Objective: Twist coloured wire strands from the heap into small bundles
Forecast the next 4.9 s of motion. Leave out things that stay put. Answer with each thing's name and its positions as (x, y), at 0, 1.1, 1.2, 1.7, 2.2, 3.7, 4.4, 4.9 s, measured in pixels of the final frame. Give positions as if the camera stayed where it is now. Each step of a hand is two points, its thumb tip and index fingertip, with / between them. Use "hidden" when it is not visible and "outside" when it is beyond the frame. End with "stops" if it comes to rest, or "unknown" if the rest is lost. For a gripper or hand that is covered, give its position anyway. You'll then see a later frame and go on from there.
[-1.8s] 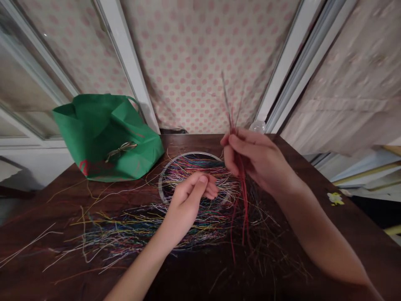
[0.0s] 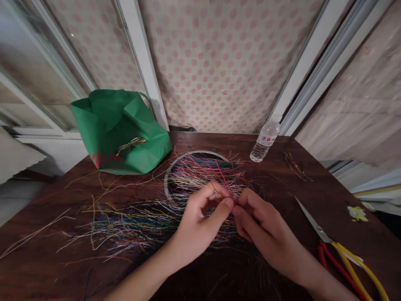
bundle of red, yellow and dark wires: (234, 203) (231, 207) (231, 207) (232, 204) (232, 204) (227, 202) (214, 192) (155, 163)
left hand: (232, 200)/(232, 206) (226, 198)/(227, 205) (227, 200)/(226, 205) (231, 196)/(223, 198) (232, 196)/(229, 202) (222, 191)/(225, 202) (204, 175)/(201, 187) (154, 149)/(151, 162)
right hand: (232, 208)/(241, 224) (232, 202)/(240, 220) (231, 202)/(239, 220) (233, 202)/(238, 222) (231, 203)/(239, 224) (230, 202)/(239, 223) (232, 194)/(242, 216) (237, 192)/(243, 207)

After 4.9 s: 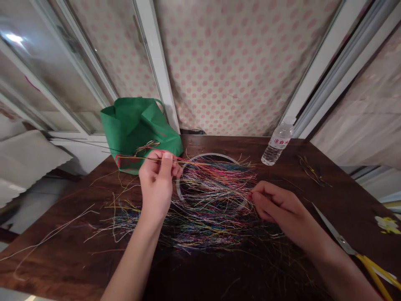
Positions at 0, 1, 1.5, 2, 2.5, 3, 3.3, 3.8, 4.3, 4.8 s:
bundle of red, yellow and dark wires: (175, 164) (224, 189) (240, 192) (233, 190) (242, 195) (242, 199) stops
left hand: (175, 151)/(172, 162) (223, 175)/(218, 185) (238, 184)/(242, 188) (236, 186)/(241, 199) (243, 198)/(244, 218) (243, 198)/(248, 212) (244, 197)/(250, 209) (245, 197)/(252, 207) (245, 197)/(250, 212) (246, 198)/(252, 212)
right hand: (252, 193)/(257, 209) (246, 182)/(230, 190) (239, 191)/(241, 206) (235, 198)/(230, 208) (248, 195)/(247, 198) (257, 185)/(256, 192) (262, 181)/(263, 188) (267, 175)/(267, 180) (255, 183)/(256, 190) (267, 175)/(269, 183)

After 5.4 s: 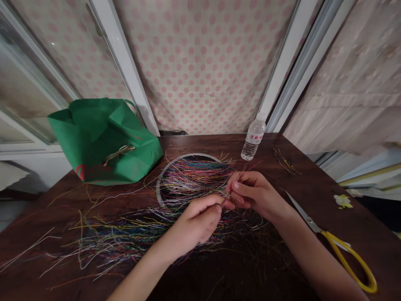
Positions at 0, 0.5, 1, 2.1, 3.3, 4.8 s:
bundle of red, yellow and dark wires: (220, 207) (221, 207) (220, 205) (208, 206) (202, 208) (218, 210)
left hand: (224, 205)/(231, 212) (229, 206)/(227, 216) (229, 199)/(229, 211) (219, 193)/(221, 204) (214, 189)/(215, 202) (222, 207)/(231, 222)
right hand: (230, 185)/(227, 192) (224, 190)/(226, 195) (221, 189)/(226, 196) (229, 190)/(214, 177) (220, 193)/(206, 185) (252, 181)/(243, 156)

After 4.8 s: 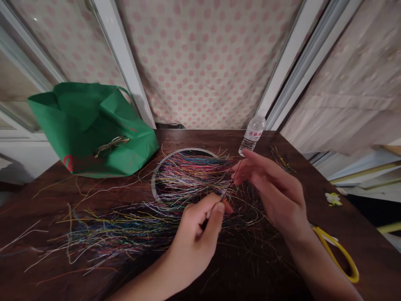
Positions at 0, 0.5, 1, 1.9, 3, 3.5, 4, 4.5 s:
bundle of red, yellow and dark wires: (219, 207) (218, 206) (209, 208) (204, 205) (176, 211) (178, 213) (178, 215) (180, 209)
left hand: (222, 204)/(230, 219) (222, 202)/(231, 218) (215, 199)/(216, 220) (210, 194)/(216, 214) (145, 160)/(155, 163) (148, 160)/(158, 162) (149, 160)/(159, 163) (150, 153)/(176, 149)
right hand: (254, 178)/(247, 151) (254, 180)/(244, 159) (232, 197)/(213, 191) (225, 204)/(211, 185) (189, 232)/(189, 252) (192, 227)/(180, 251) (188, 233)/(191, 254) (192, 225)/(202, 249)

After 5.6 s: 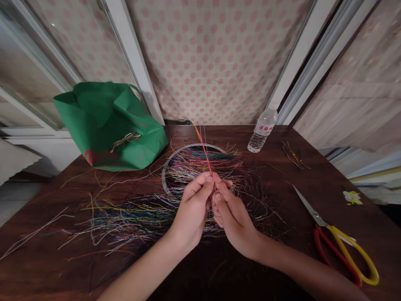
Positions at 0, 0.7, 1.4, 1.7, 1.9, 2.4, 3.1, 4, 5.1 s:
bundle of red, yellow and dark wires: (212, 178) (179, 160) (181, 161) (184, 161) (184, 161) (191, 164) (193, 164) (215, 177) (222, 182)
single red wire strand: hidden hidden (212, 193) (214, 192) (215, 191) (227, 157) (225, 169) (224, 177) (218, 175)
left hand: (216, 176)/(221, 181) (183, 163)/(183, 164) (186, 164)/(186, 166) (190, 166)/(190, 167) (188, 164)/(189, 167) (195, 165)/(198, 172) (198, 165)/(200, 171) (217, 179)/(218, 175) (221, 178)/(222, 190)
right hand: (213, 196)/(208, 203) (248, 159)/(243, 159) (219, 186)/(206, 186) (219, 185)/(208, 186) (218, 186)/(210, 188) (229, 165)/(231, 161) (226, 168)/(227, 162) (224, 177)/(230, 185) (223, 185)/(226, 191)

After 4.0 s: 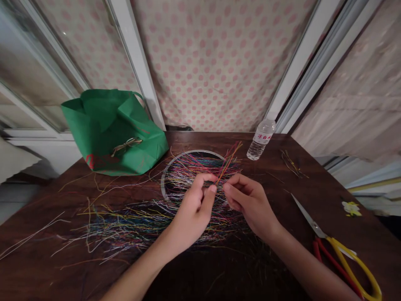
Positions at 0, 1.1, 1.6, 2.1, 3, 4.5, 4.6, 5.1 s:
bundle of red, yellow and dark wires: (214, 186) (221, 191) (220, 190) (230, 214) (229, 206) (244, 249) (240, 238) (237, 212)
single red wire strand: (222, 186) (217, 183) (211, 178) (221, 189) (235, 215) (243, 233) (238, 224) (240, 219)
left hand: (216, 187)/(217, 183) (220, 186)/(220, 199) (220, 187)/(219, 197) (234, 209)/(225, 220) (232, 198)/(223, 210) (252, 251)/(238, 252) (248, 240)/(236, 245) (240, 207)/(232, 216)
right hand: (223, 185)/(229, 193) (222, 193)/(225, 199) (221, 195)/(223, 199) (231, 206)/(232, 207) (244, 227)/(240, 236) (244, 236)/(249, 240) (243, 227)/(247, 233) (255, 247)/(245, 232)

